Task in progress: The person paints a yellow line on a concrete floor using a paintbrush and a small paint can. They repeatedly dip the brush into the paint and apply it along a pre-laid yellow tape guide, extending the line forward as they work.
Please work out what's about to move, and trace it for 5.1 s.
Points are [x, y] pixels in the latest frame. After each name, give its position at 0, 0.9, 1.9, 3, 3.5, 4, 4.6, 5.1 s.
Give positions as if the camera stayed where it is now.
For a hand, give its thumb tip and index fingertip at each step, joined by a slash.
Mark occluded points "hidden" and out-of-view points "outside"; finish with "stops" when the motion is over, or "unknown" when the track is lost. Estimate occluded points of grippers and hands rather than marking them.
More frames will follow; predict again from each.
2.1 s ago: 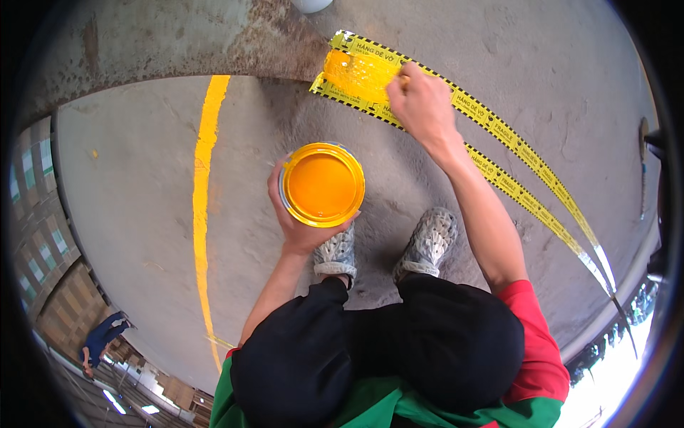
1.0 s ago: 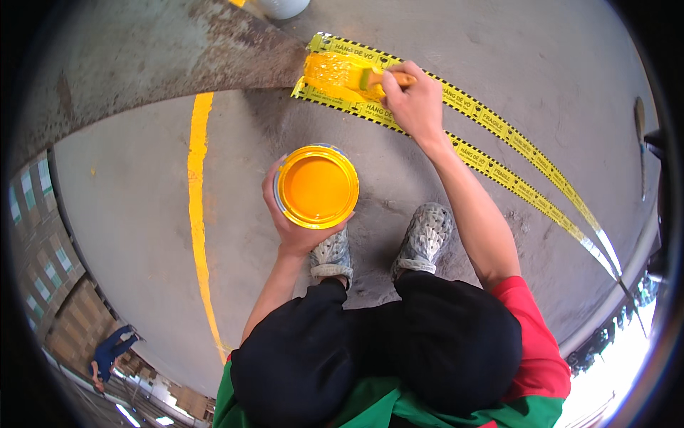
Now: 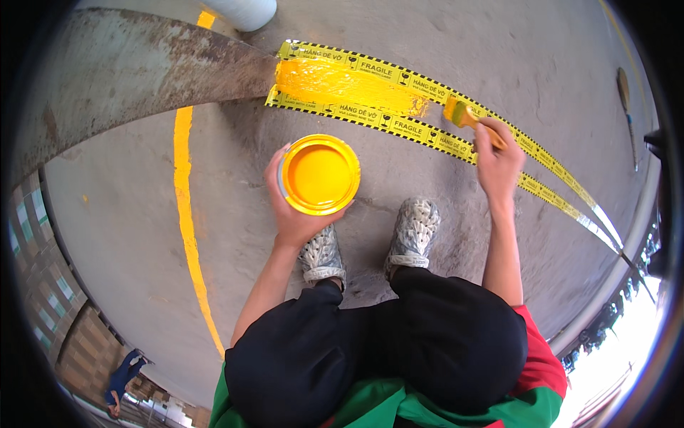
small can of yellow paint: [318, 174] [345, 139] [282, 189] [287, 188] [290, 185] [294, 182] [303, 184] [334, 143]
paintbrush with orange handle: [470, 120] [417, 138] [328, 79] [338, 74] [321, 72] [433, 117] [429, 116] [430, 86]
left hand: [346, 202]/[283, 152] [364, 164]/[314, 112] [316, 211]/[244, 178] [323, 212]/[248, 177] unknown
right hand: [480, 126]/[479, 123] [463, 144]/[449, 131] [331, 78]/[335, 76] [341, 70]/[345, 67] [324, 67]/[329, 66] [441, 121]/[442, 119] [434, 116]/[435, 114] [436, 79]/[436, 78]

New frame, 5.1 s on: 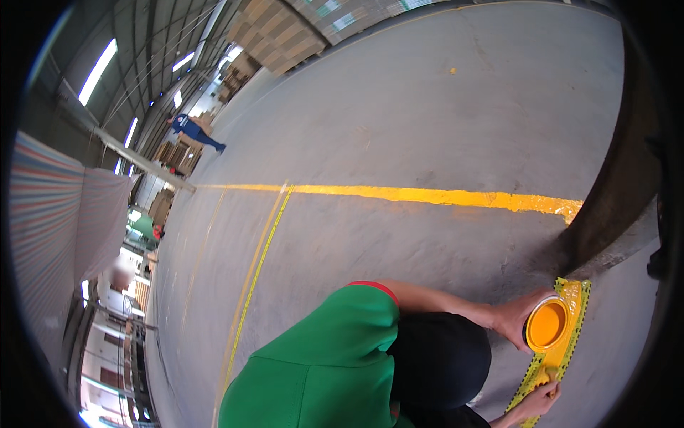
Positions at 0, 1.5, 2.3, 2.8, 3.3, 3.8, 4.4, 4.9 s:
small can of yellow paint: [546, 323] [543, 346] [521, 383] [539, 366] [548, 343] [555, 337] stops
paintbrush with orange handle: [553, 380] outside [526, 404] outside outside [518, 422] [520, 422] [515, 426]
left hand: [525, 354]/[558, 296] [517, 360]/[565, 327] [498, 386]/[547, 373] [519, 371]/[562, 353] [521, 359]/[571, 322] [529, 353]/[579, 314] unknown
right hand: [558, 382]/[556, 383] outside [518, 409]/[527, 408] outside outside [519, 422]/[520, 421] [518, 420]/[521, 422] outside

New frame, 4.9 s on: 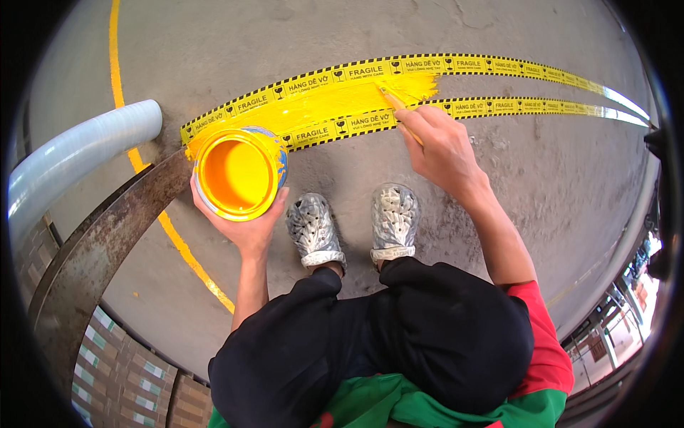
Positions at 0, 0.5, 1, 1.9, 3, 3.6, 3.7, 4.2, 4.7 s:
small can of yellow paint: [240, 174] [218, 188] [227, 183] [257, 166] stops
paintbrush with orange handle: [399, 108] [310, 122] [464, 95] [442, 100] [457, 103] [475, 108] [508, 102] [495, 99] [467, 100]
left hand: [283, 190]/[194, 171] [264, 198]/[173, 190] [271, 197]/[182, 186] [287, 185]/[215, 157] stops
right hand: [410, 130]/[409, 122] [310, 140]/[307, 127] [467, 97]/[467, 88] [445, 112]/[445, 101] [467, 104]/[465, 100] [480, 110]/[478, 102] [501, 104]/[500, 98] [492, 97]/[492, 93] [480, 100]/[478, 96]

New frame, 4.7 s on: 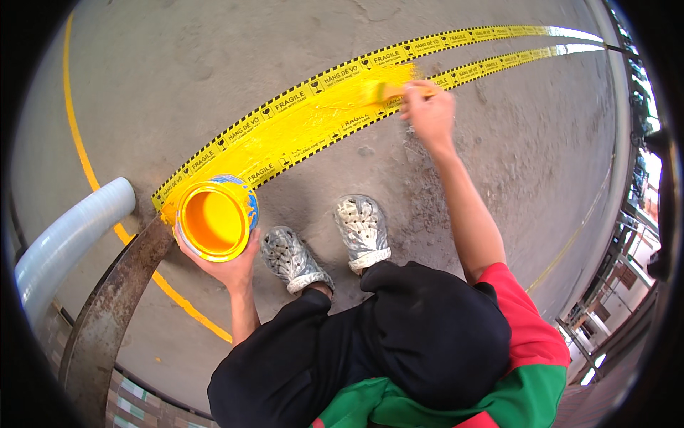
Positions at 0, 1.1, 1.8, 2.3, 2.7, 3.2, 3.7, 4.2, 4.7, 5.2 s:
small can of yellow paint: [217, 219] [259, 256] [234, 289] [239, 270] [248, 198] [308, 150] [351, 70] [438, 52] [429, 92] [363, 100]
paintbrush with orange handle: [395, 92] [293, 142] [179, 212] [218, 179] [287, 124] [300, 179] [432, 26] [531, 20] [467, 84] [441, 75]
left hand: [249, 228]/[178, 219] [292, 267]/[219, 252] [269, 291]/[202, 297] [279, 276]/[205, 277] [288, 215]/[209, 181] [338, 191]/[260, 107] [390, 122]/[305, 23] [445, 95]/[412, 4] [437, 118]/[409, 60] [387, 121]/[334, 84]
right hand: [408, 87]/[406, 84] [288, 147]/[287, 141] [179, 215]/[177, 208] [224, 177]/[222, 173] [380, 118]/[358, 92] [307, 188]/[309, 150] [447, 50]/[424, 19] [547, 25]/[534, 12] [496, 76]/[483, 71] [460, 69]/[452, 67]

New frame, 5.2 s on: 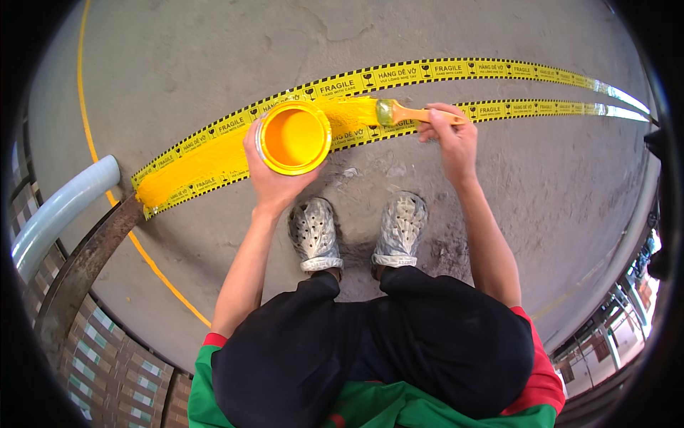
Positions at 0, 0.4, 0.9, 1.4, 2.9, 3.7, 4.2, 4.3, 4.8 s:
small can of yellow paint: [294, 137] [258, 163] [242, 177] [261, 172] [263, 168] [269, 167] [273, 166] [275, 166] [402, 135]
paintbrush with orange handle: [408, 113] [418, 109] [438, 106] [385, 119] [465, 107] [524, 103] [499, 107] [529, 107] [544, 145]
left hand: [320, 160]/[263, 119] [298, 187]/[212, 153] [289, 200]/[190, 171] [302, 198]/[208, 159] [305, 195]/[210, 154] unknown
right hand: [434, 111]/[428, 105] [410, 117]/[412, 104] [433, 106]/[434, 98] [391, 126]/[392, 119] [465, 107]/[467, 99] [522, 102]/[523, 96] [505, 109]/[506, 102] [532, 108]/[532, 103] [550, 147]/[544, 146]

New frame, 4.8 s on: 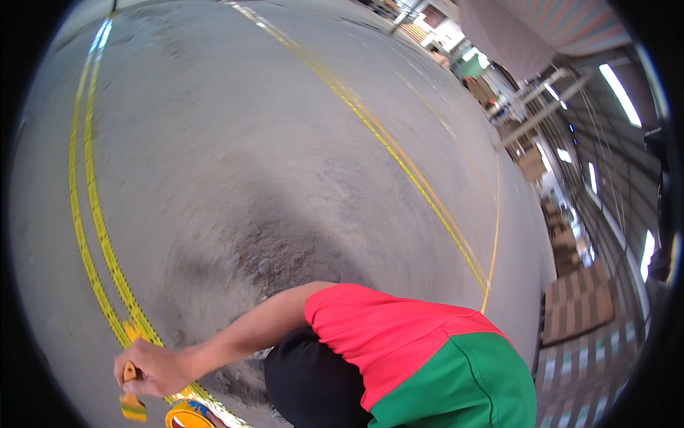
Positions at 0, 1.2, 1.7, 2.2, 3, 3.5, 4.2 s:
small can of yellow paint: [190, 417] [175, 402] [181, 411] [182, 415] outside [155, 417] [150, 362]
paintbrush with orange handle: [130, 389] [141, 385] [142, 392] [145, 395] [150, 426] [117, 404] [122, 327]
left hand: [193, 394]/[166, 418] [186, 389]/[155, 409] [186, 393]/[156, 413] [186, 398]/[156, 416] [198, 420]/outside [175, 404]/outside [163, 350]/[138, 380]
right hand: [127, 386]/[128, 382] [136, 377]/[140, 376] [137, 381]/[143, 382] [140, 383]/[145, 383] [145, 420]/[140, 417] [113, 400]/[110, 399] [106, 308]/[110, 312]

